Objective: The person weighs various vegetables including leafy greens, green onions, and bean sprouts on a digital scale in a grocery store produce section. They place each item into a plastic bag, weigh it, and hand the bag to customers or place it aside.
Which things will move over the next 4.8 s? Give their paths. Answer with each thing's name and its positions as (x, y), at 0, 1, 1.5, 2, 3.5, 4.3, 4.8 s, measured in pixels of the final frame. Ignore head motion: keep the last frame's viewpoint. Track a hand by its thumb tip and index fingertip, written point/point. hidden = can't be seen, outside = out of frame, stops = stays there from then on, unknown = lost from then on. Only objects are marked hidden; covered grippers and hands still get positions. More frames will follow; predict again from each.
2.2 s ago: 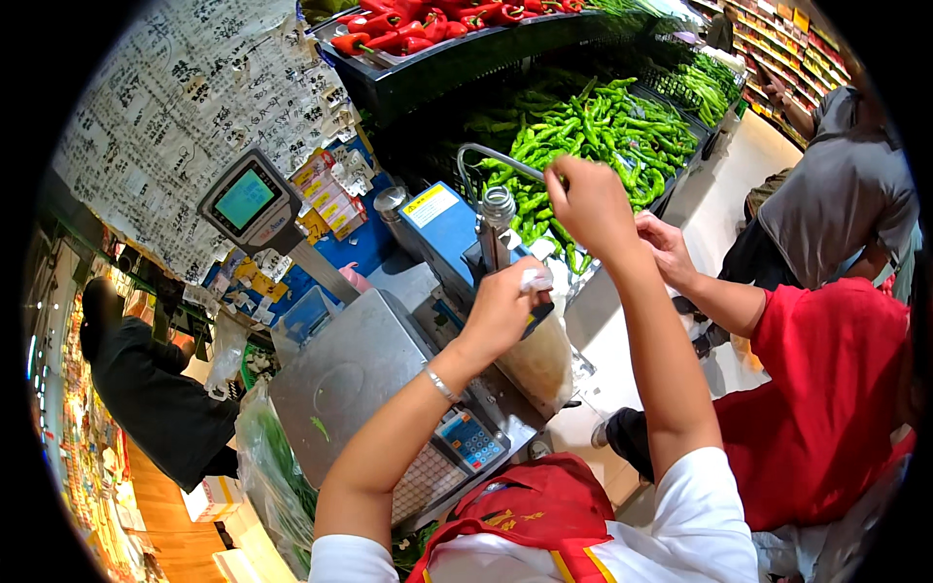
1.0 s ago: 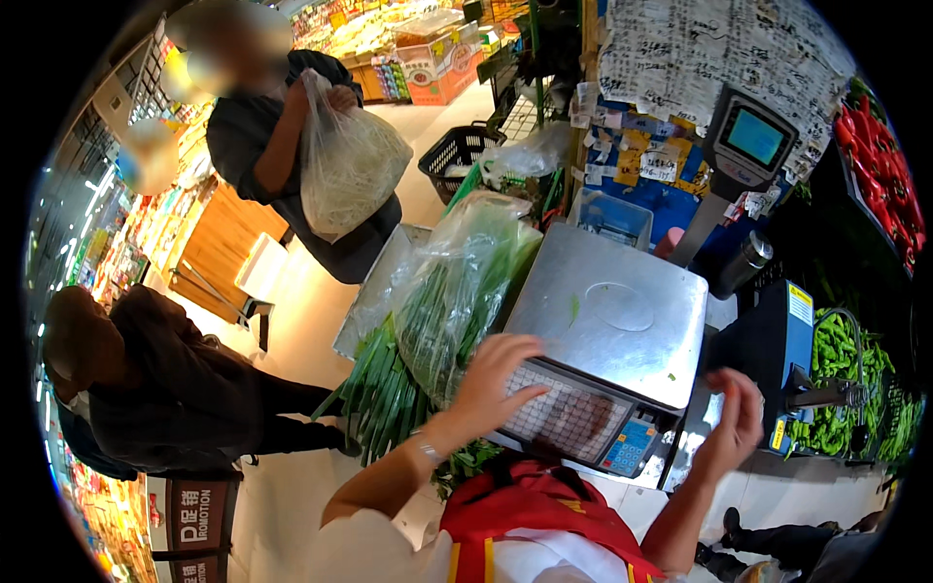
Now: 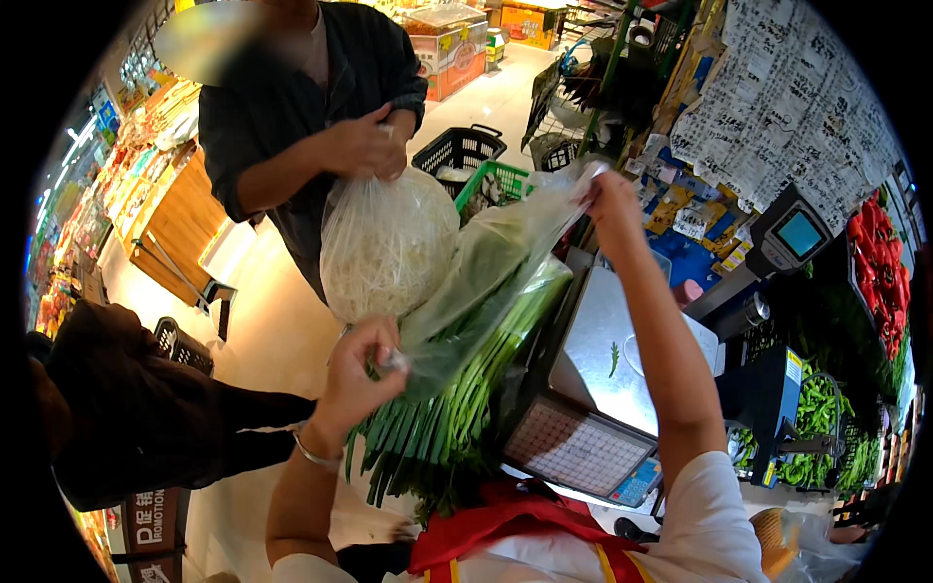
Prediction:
clear bag of leafy green chives: (484, 280) (670, 369) (643, 372) (628, 369) (623, 361) (625, 361) (636, 359)
left hand: (404, 367)/(382, 359) (653, 331)/(643, 325) (571, 401)/(573, 383) (517, 417)/(496, 379) (494, 424)/(470, 391) (531, 402)/(514, 377) (620, 427)/(615, 410)
right hand: (600, 172)/(590, 188) (751, 437)/(752, 428) (654, 495)/(662, 486) (629, 484)/(639, 479) (655, 477)/(656, 471) (643, 449)/(637, 441) (703, 465)/(698, 467)

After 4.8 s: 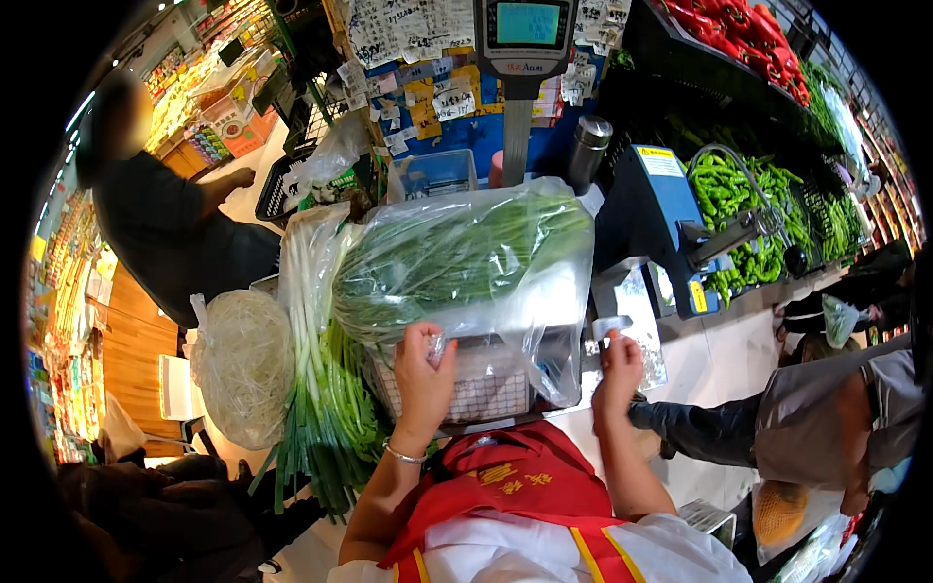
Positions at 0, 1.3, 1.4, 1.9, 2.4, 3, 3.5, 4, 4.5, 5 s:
clear bag of leafy green chives: (464, 265) (468, 252) (468, 257) (534, 283) (686, 449) (677, 333) (700, 324) (691, 331) (702, 325) (696, 379)
bag sealer lever with black knob: (758, 189) (758, 189) (758, 189) (758, 189) (758, 189) (758, 189) (758, 189) (725, 321) (763, 203) (761, 194)
left hand: (455, 346)/(435, 334) (433, 341)/(401, 311) (427, 361)/(398, 330) (484, 262)/(504, 215) (734, 375)/(748, 341) (708, 289)/(711, 279) (670, 296)/(664, 279) (668, 270)/(666, 258) (722, 292)/(725, 280) (785, 428)/(792, 415)
right hand: (611, 328)/(608, 333) (562, 225)/(593, 196) (555, 259)/(576, 215) (577, 352)/(625, 200) (673, 423)/(665, 388) (694, 304)/(697, 292) (793, 259)/(792, 244) (710, 371)/(712, 371) (780, 242)/(780, 227) (748, 395)/(731, 385)

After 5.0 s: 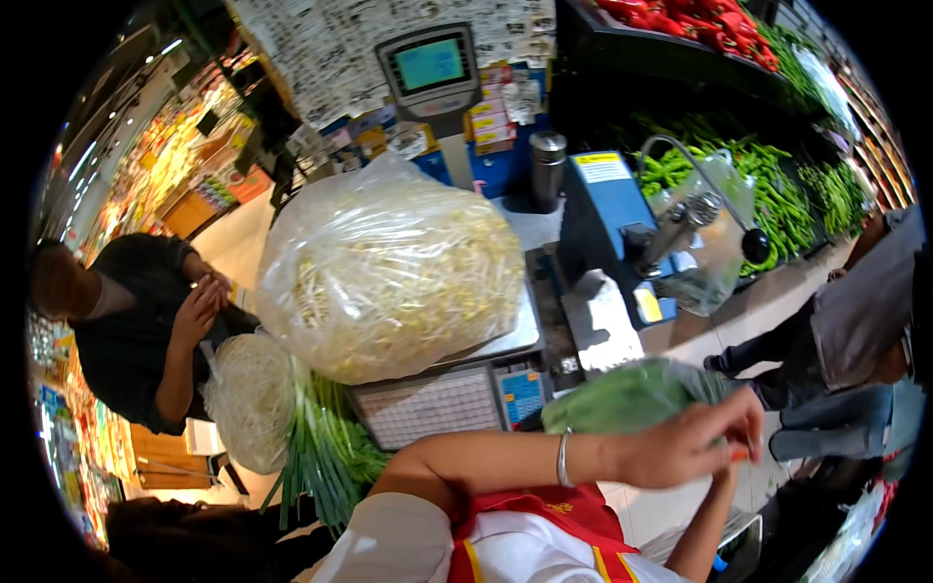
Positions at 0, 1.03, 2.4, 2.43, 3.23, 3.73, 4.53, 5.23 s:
clear bag of leafy green chives: (630, 399) (203, 381) (209, 261) (209, 261) hidden hidden hidden hidden
bag of yellow bean sprouts: (391, 274) (391, 274) (391, 274) (391, 274) (391, 274) (391, 274) (391, 274) (409, 278)
left hand: (742, 450)/(752, 434) (115, 388)/(101, 375) (314, 414)/(299, 402) (316, 414)/(301, 401) (320, 393)/(305, 380) (282, 339)/(262, 318) (434, 382)/(432, 342) (344, 358)/(305, 335)
right hand: (737, 398)/(718, 388) (552, 406)/(567, 380) (522, 399)/(561, 386) (522, 398)/(561, 386) (527, 367)/(526, 370) (520, 357)/(520, 362) (467, 333)/(445, 321) (512, 248)/(517, 227)

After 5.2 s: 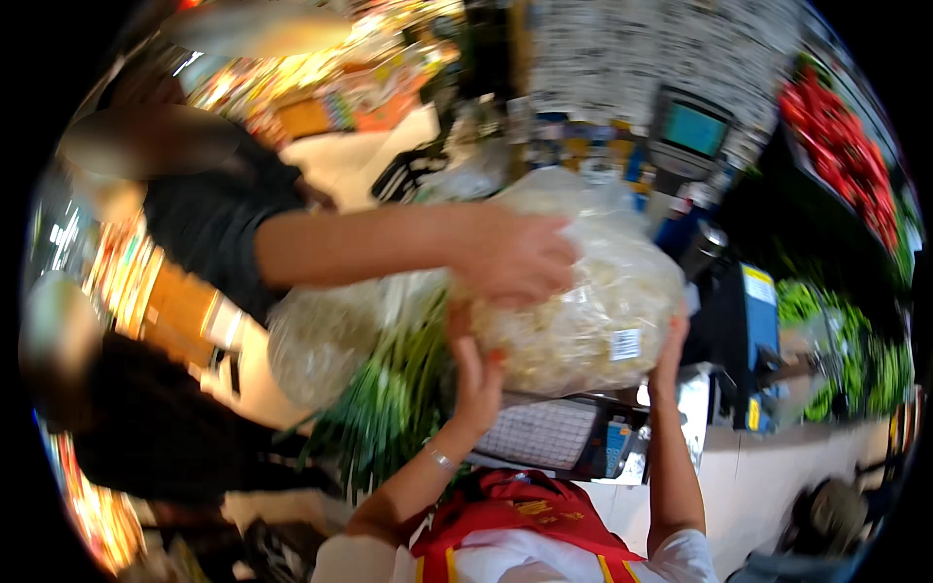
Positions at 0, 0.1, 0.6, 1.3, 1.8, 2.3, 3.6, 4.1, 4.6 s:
bag of yellow bean sprouts: (571, 299) (570, 296) (421, 220) (421, 220) (421, 220) hidden hidden hidden hidden
bag of white bean sprouts: (324, 344) (324, 344) (324, 344) (328, 324) (329, 292) (588, 301) (590, 285) stops
left hand: (502, 350)/(468, 307) (503, 343)/(467, 300) (309, 349)/(300, 333) (302, 289)/(297, 282) (240, 241)/(250, 242) (571, 192)/(567, 181) (427, 423)/(426, 422) (397, 367)/(395, 358) (467, 243)/(480, 237)
right hand: (672, 319)/(675, 301) (671, 313)/(669, 292) (632, 340)/(634, 312) (605, 384)/(603, 368) (419, 428)/(426, 395) (511, 386)/(512, 361) (665, 389)/(699, 368) (614, 465)/(630, 450) (596, 471)/(626, 448)

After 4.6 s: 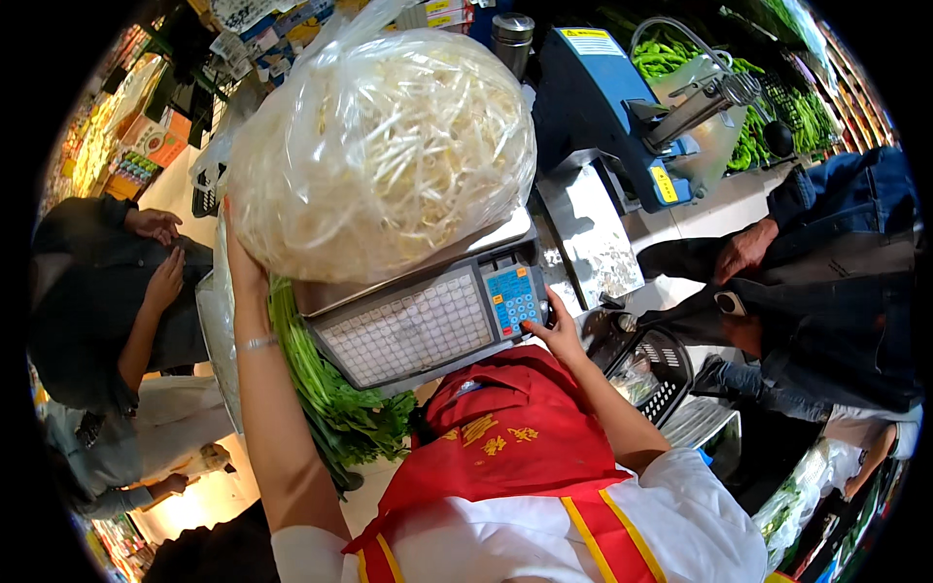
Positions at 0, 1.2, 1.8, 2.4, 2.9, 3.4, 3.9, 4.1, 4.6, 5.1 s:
bag of white bean sprouts: (382, 153) (377, 160) (377, 160) (377, 160) (377, 160) (377, 160) (377, 160) (386, 159) (404, 156) (192, 166)
bunch of green onions in a plastic bag: (299, 372) (299, 372) (299, 372) (299, 372) (299, 372) (299, 372) (299, 372) (258, 353) (275, 350) (287, 343)
white barcode price sticker: hidden hidden hidden hidden (411, 307) (337, 212) (345, 190) stops
left hand: (230, 204)/(247, 186) (318, 368)/(309, 354) (328, 360)/(323, 347) (345, 354)/(345, 342) (307, 364)/(297, 347) (294, 282)/(266, 235) (241, 354)/(218, 323) (250, 413)/(239, 398) (254, 351)/(243, 346) (239, 321)/(239, 329)
right hand: (526, 325)/(544, 284) (518, 315)/(544, 282) (513, 291)/(546, 271) (510, 257)/(510, 262) (419, 335)/(408, 320) (299, 281)/(288, 244) (587, 134)/(592, 112) (558, 130)/(554, 113) (534, 121)/(520, 109) (306, 368)/(290, 348)

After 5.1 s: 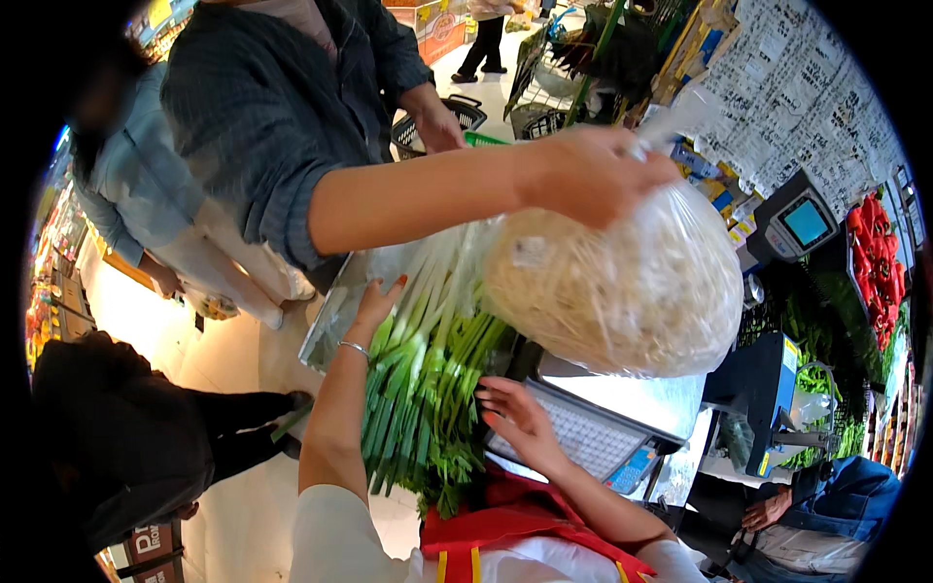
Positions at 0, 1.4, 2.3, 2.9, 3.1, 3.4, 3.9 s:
bunch of green onions in a plastic bag: (413, 335) (397, 287) (619, 320) (620, 355) (628, 353) (632, 347) (628, 340)
left hand: (403, 281)/(382, 279) (377, 298)/(393, 287) (606, 338)/(647, 291) (650, 332)/(667, 323) (683, 302)/(679, 298) (691, 302)/(686, 315) (699, 346)/(720, 307)
right hand: (498, 410)/(497, 382) (415, 306)/(416, 297) (563, 347)/(574, 327) (633, 409)/(631, 410) (701, 385)/(699, 388) (712, 377)/(710, 373) (726, 334)/(742, 317)

